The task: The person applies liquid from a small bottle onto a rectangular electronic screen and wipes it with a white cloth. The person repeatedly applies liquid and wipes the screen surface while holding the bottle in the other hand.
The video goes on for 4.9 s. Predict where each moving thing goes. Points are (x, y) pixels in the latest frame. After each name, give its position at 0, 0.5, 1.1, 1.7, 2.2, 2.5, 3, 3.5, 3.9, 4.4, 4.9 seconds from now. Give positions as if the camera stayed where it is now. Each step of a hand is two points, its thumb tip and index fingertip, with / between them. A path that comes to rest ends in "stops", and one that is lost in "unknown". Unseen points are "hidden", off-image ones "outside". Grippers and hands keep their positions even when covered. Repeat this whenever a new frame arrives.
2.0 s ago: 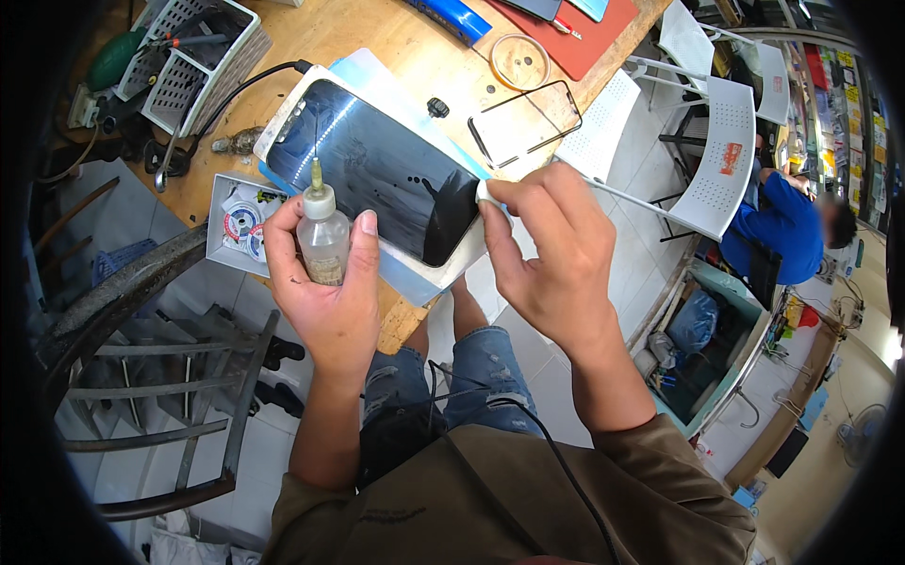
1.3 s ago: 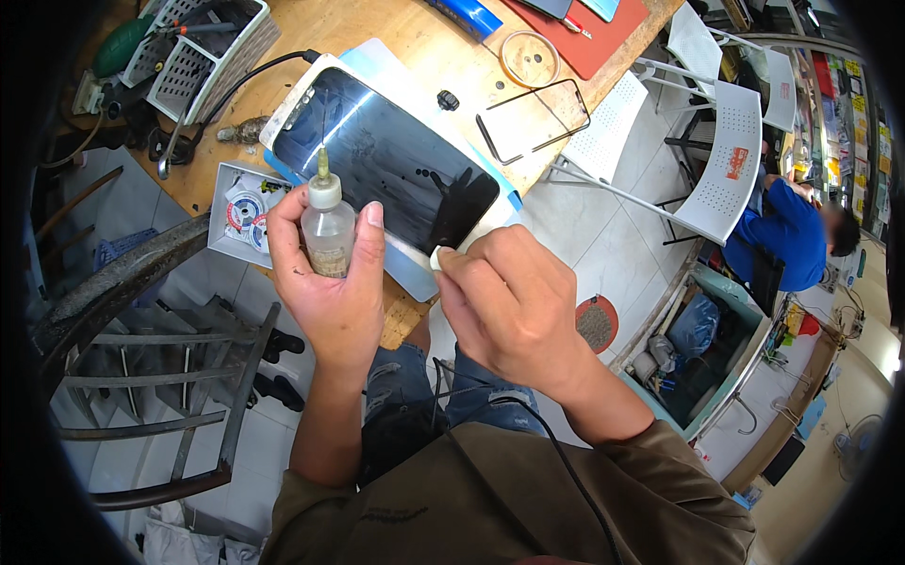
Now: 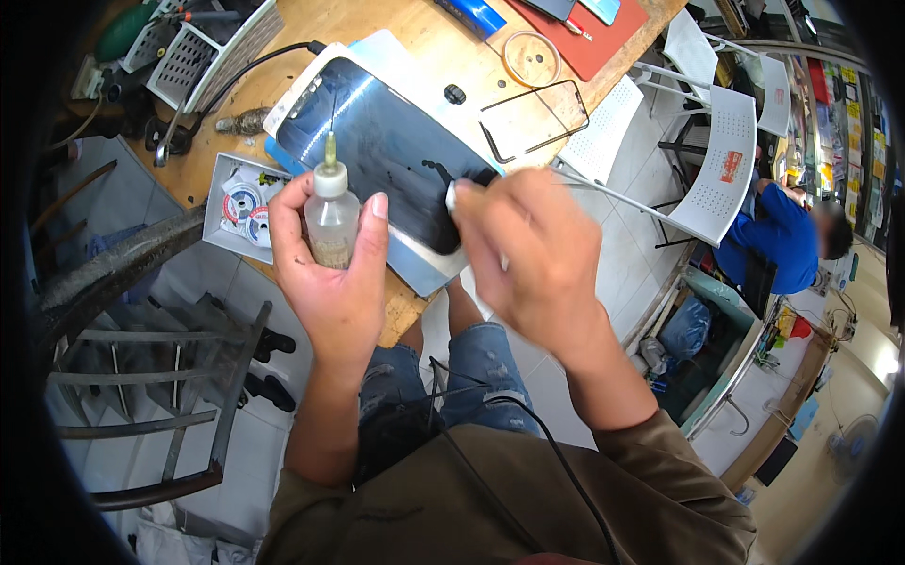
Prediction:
small clear needle-tip bottle: (332, 220) (334, 217) (332, 221) (334, 215) (335, 213) (333, 216) (333, 217) (315, 208) stops
small folded white cloth: (454, 196) (438, 217) (465, 179) (430, 232) (427, 231) (457, 198) (447, 204) (379, 202) (378, 200) (438, 235) (374, 199)
left hand: (377, 201)/(328, 178) (378, 199)/(327, 177) (377, 200)/(327, 178) (377, 197)/(329, 175) (377, 197)/(329, 175) (378, 197)/(328, 174) (377, 197)/(330, 176) (356, 183)/(309, 166) stops
right hand: (468, 216)/(470, 199) (463, 228)/(464, 212) (466, 232)/(466, 213) (464, 242)/(464, 222) (458, 240)/(462, 229) (475, 234)/(472, 213) (473, 220)/(474, 205) (420, 234)/(412, 216) (416, 226)/(402, 209) (455, 260)/(453, 245) (422, 229)/(401, 211)

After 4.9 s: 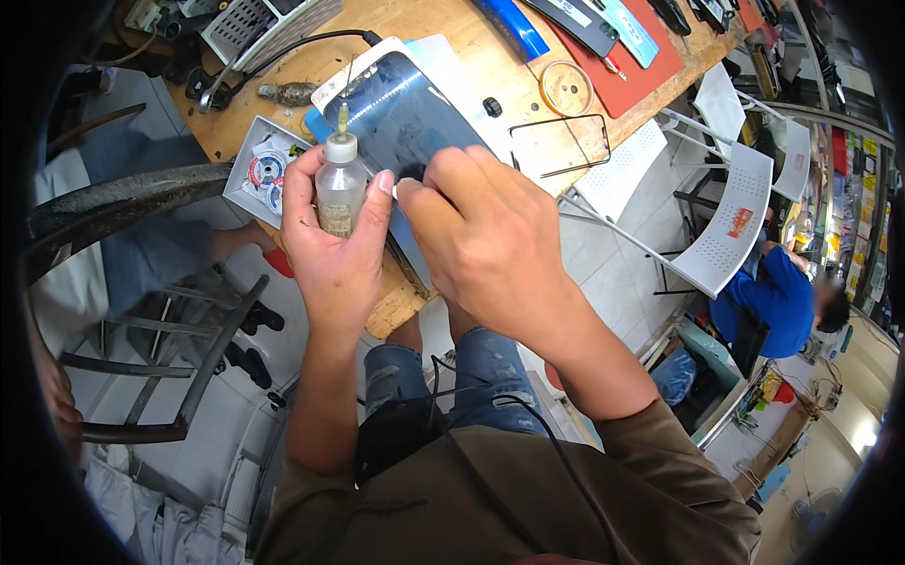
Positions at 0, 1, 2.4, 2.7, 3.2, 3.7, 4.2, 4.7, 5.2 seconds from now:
small clear needle-tip bottle: (339, 189) (340, 198) (264, 166) (282, 114) (280, 104) stops
small folded white cloth: (397, 191) (398, 198) (473, 250) (382, 193) (349, 163) (379, 201) (449, 257) (400, 211) (375, 191)
left hand: (385, 175)/(341, 149) (384, 181)/(339, 156) (306, 184)/(289, 151) (333, 126)/(305, 93) (334, 130)/(307, 80) (330, 130)/(305, 79) stops
right hand: (436, 228)/(421, 206) (439, 249)/(433, 215) (474, 262)/(498, 239) (368, 210)/(388, 205) (347, 188)/(361, 191) (374, 220)/(388, 225) (435, 270)/(451, 257) (397, 239)/(406, 201) (380, 234)/(388, 193)

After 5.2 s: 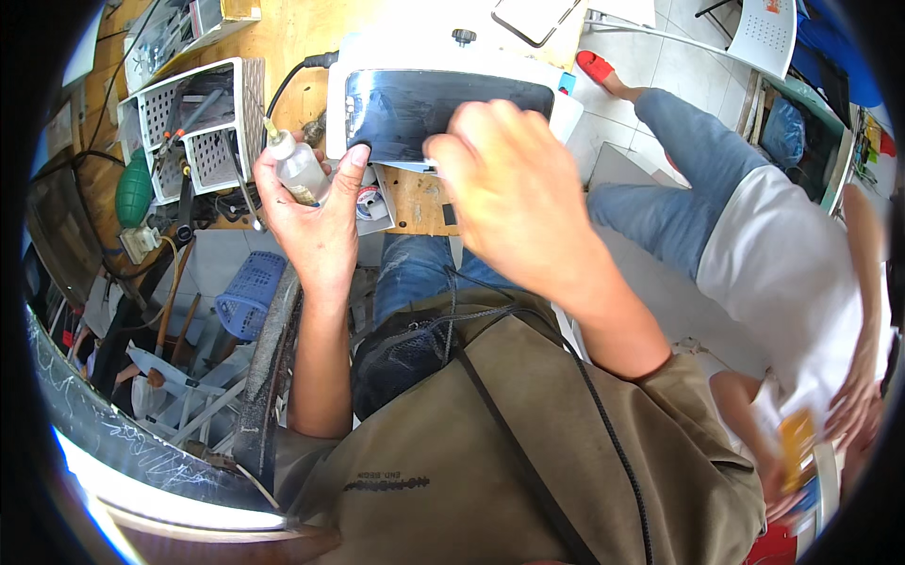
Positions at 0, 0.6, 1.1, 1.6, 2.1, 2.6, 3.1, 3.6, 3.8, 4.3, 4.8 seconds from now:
small clear needle-tip bottle: (297, 167) (299, 169) (301, 168) (302, 179) (384, 254) (309, 161) stops
small folded white cloth: (430, 158) (467, 161) (466, 162) (534, 161) (548, 134) (404, 160) (454, 164) (447, 168) (425, 166) (400, 157) (420, 153)
left hand: (356, 148)/(296, 134) (361, 148)/(299, 138) (362, 146)/(300, 136) (341, 161)/(289, 148) (399, 255)/(377, 223) (348, 145)/(305, 134) (353, 147)/(305, 134) stops
right hand: (459, 182)/(441, 154) (481, 184)/(468, 157) (477, 176)/(468, 159) (541, 169)/(548, 154) (546, 154)/(550, 122) (437, 176)/(423, 158) (462, 180)/(454, 162) (461, 187)/(452, 169) (460, 185)/(449, 169) (437, 168)/(423, 155) (454, 167)/(450, 156)

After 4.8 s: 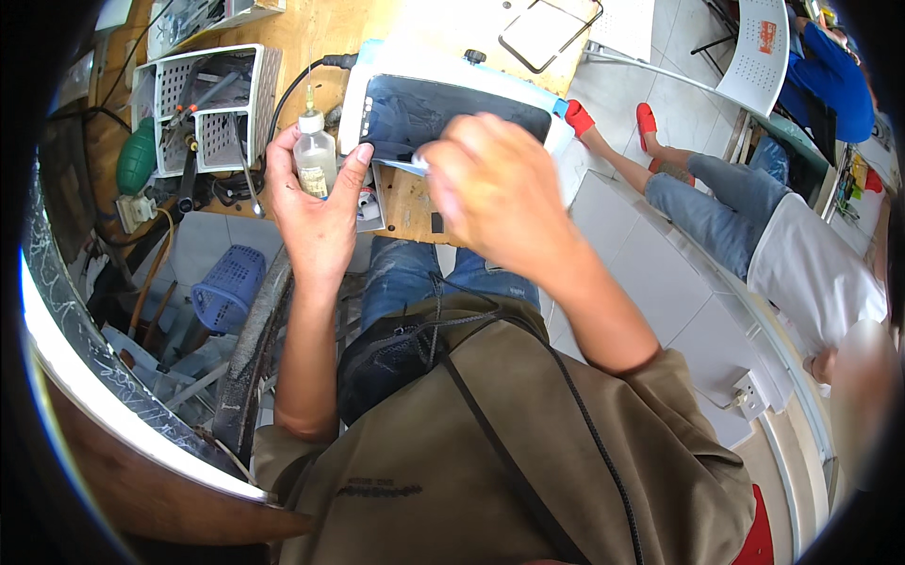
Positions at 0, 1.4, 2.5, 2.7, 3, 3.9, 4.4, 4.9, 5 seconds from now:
small clear needle-tip bottle: (314, 157) (311, 155) (313, 153) (307, 153) (311, 152) (304, 154) (388, 172) (393, 199) (400, 215)
small folded white cloth: (420, 160) (388, 153) (470, 163) (433, 143) (386, 133) (429, 142) (508, 144) (506, 192) (518, 227)
left hand: (362, 146)/(312, 126) (360, 145)/(311, 125) (362, 145)/(311, 122) (359, 148)/(308, 125) (360, 146)/(309, 123) (349, 149)/(301, 126) (418, 165)/(386, 131) (421, 201)/(391, 159) (421, 222)/(403, 181)
right hand: (450, 176)/(448, 165) (409, 173)/(415, 160) (457, 173)/(466, 162) (443, 165)/(452, 151) (411, 160)/(415, 142) (445, 165)/(451, 151) (512, 163)/(526, 145) (505, 209)/(518, 196) (516, 228)/(529, 215)

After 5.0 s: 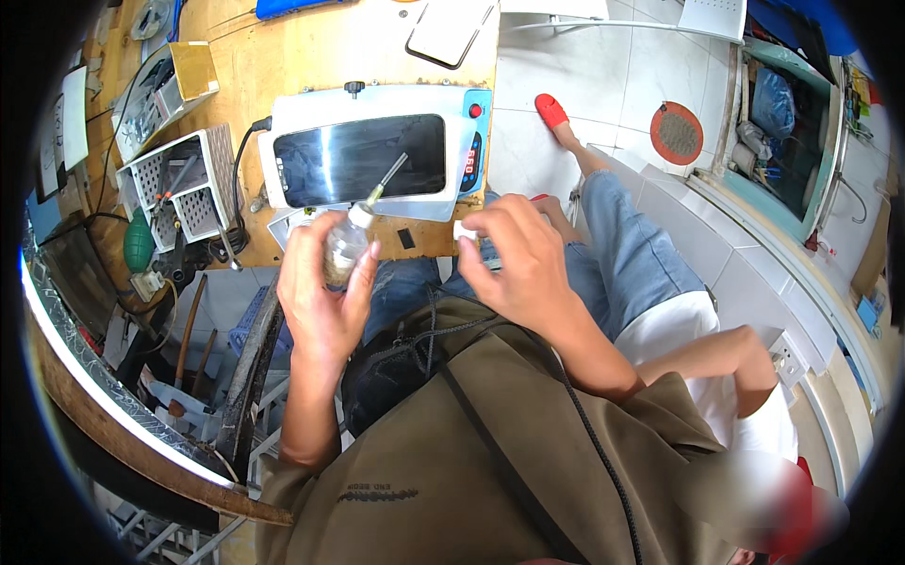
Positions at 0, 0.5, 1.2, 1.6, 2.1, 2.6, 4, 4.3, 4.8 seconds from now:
small clear needle-tip bottle: (346, 246) (362, 263) (344, 179) (342, 183) (347, 184) (348, 187) (357, 188) (353, 192) (349, 207)
small folded white cloth: (465, 232) (484, 179) (436, 188) (437, 195) (448, 201) (446, 196) (446, 212) (441, 203) (399, 190)
left hand: (371, 246)/(339, 215) (383, 265)/(360, 234) (374, 173)/(329, 149) (373, 176)/(329, 151) (375, 179)/(332, 152) (377, 180)/(333, 154) (395, 185)/(339, 158) (397, 179)/(332, 164) (383, 180)/(321, 182)
right hand: (466, 232)/(471, 217) (480, 195)/(485, 168) (448, 201)/(444, 187) (449, 209)/(447, 193) (453, 216)/(450, 200) (452, 216)/(449, 198) (455, 216)/(451, 203) (457, 214)/(451, 199) (438, 193)/(416, 185)

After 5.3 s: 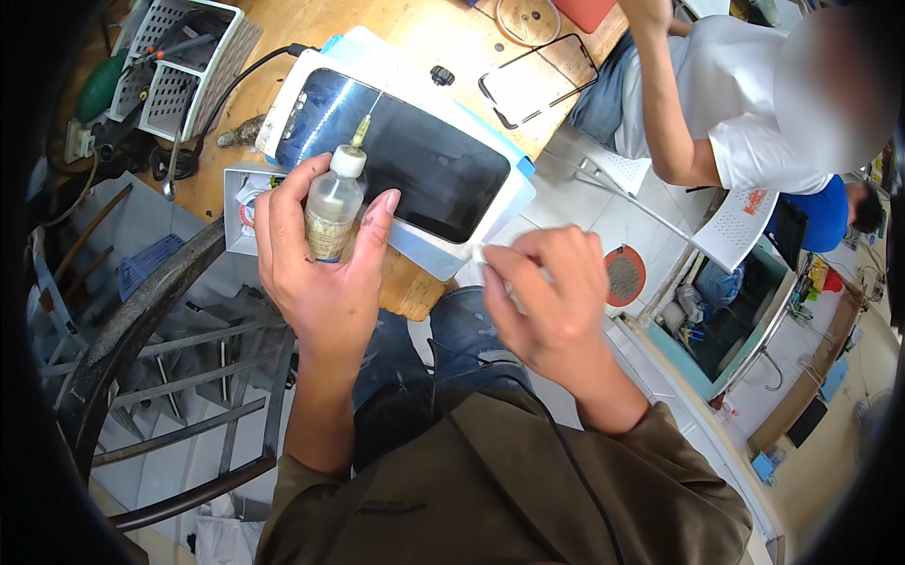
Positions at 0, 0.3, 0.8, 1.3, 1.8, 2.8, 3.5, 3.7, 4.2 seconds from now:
small clear needle-tip bottle: (332, 206) (332, 205) (330, 205) (340, 205) (338, 207) (245, 248) (278, 255) (290, 257) (317, 262)
small folded white cloth: (479, 254) (489, 251) (491, 164) (438, 194) (450, 227) hidden hidden (507, 310) (558, 238)
left hand: (385, 194)/(326, 157) (387, 196)/(328, 158) (381, 197)/(325, 158) (386, 198)/(333, 160) (381, 199)/(330, 161) (267, 239)/(254, 213) (275, 248)/(266, 230) (280, 244)/(271, 229) (328, 263)/(312, 240)
right hand: (489, 268)/(487, 247) (487, 270)/(493, 246) (494, 192)/(501, 173) (462, 201)/(468, 184) (464, 232)/(471, 217) (522, 308)/(525, 303) (486, 298)/(488, 291) (493, 312)/(496, 302) (548, 243)/(554, 229)

